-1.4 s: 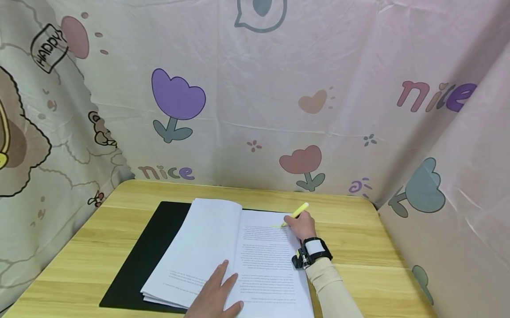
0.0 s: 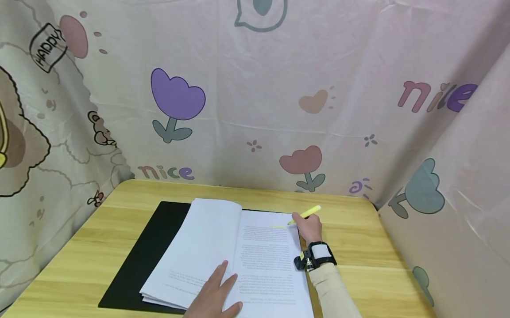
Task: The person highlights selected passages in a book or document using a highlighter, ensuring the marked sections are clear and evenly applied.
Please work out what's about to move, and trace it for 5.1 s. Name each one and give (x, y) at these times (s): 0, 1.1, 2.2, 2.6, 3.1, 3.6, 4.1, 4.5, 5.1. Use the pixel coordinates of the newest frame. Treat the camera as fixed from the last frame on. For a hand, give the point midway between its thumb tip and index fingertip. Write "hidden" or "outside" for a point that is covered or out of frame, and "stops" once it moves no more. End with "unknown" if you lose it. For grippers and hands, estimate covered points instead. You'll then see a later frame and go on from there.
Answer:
yellow highlighter pen: (305, 215) (275, 220) (269, 215) (264, 216) stops
right hand: (292, 221) (260, 225) (254, 217) (249, 220) (248, 223) stops

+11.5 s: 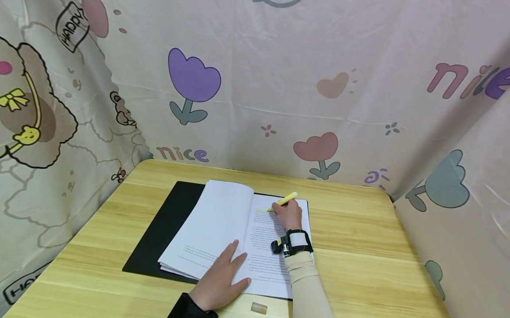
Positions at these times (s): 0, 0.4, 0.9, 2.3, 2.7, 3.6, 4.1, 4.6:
yellow highlighter pen: (283, 201) (283, 201) (285, 201) (288, 202) (289, 202) (291, 202) stops
right hand: (271, 208) (272, 207) (273, 207) (277, 207) (277, 207) (279, 207) stops

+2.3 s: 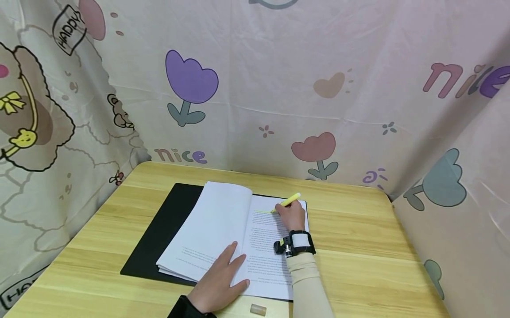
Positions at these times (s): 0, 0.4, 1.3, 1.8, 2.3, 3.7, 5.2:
yellow highlighter pen: (287, 202) (288, 202) (290, 202) (291, 202) (293, 203) (295, 202) (299, 202)
right hand: (275, 208) (276, 208) (278, 208) (279, 208) (282, 208) (283, 208) (286, 207)

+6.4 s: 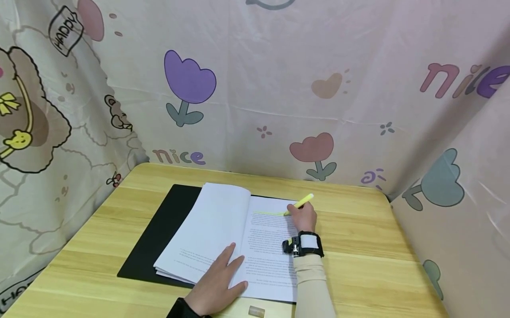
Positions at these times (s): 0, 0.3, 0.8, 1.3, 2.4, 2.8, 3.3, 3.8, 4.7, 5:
right hand: (288, 209) (288, 209) (290, 208) (291, 208) (292, 208) (293, 208) (295, 209) (296, 209) (286, 205) (278, 203)

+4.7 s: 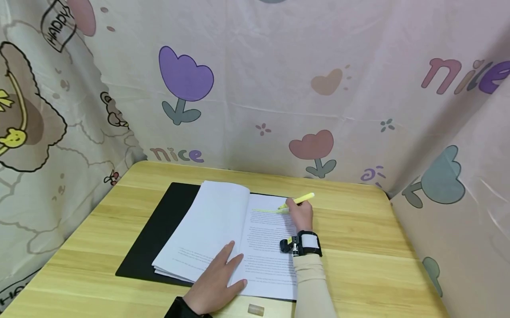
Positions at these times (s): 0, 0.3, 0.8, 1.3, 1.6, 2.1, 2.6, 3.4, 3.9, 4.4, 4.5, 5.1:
yellow highlighter pen: (297, 201) (290, 199) (279, 201) (275, 202) (273, 204) stops
right hand: (285, 203) (277, 201) (268, 200) (267, 203) (264, 205) stops

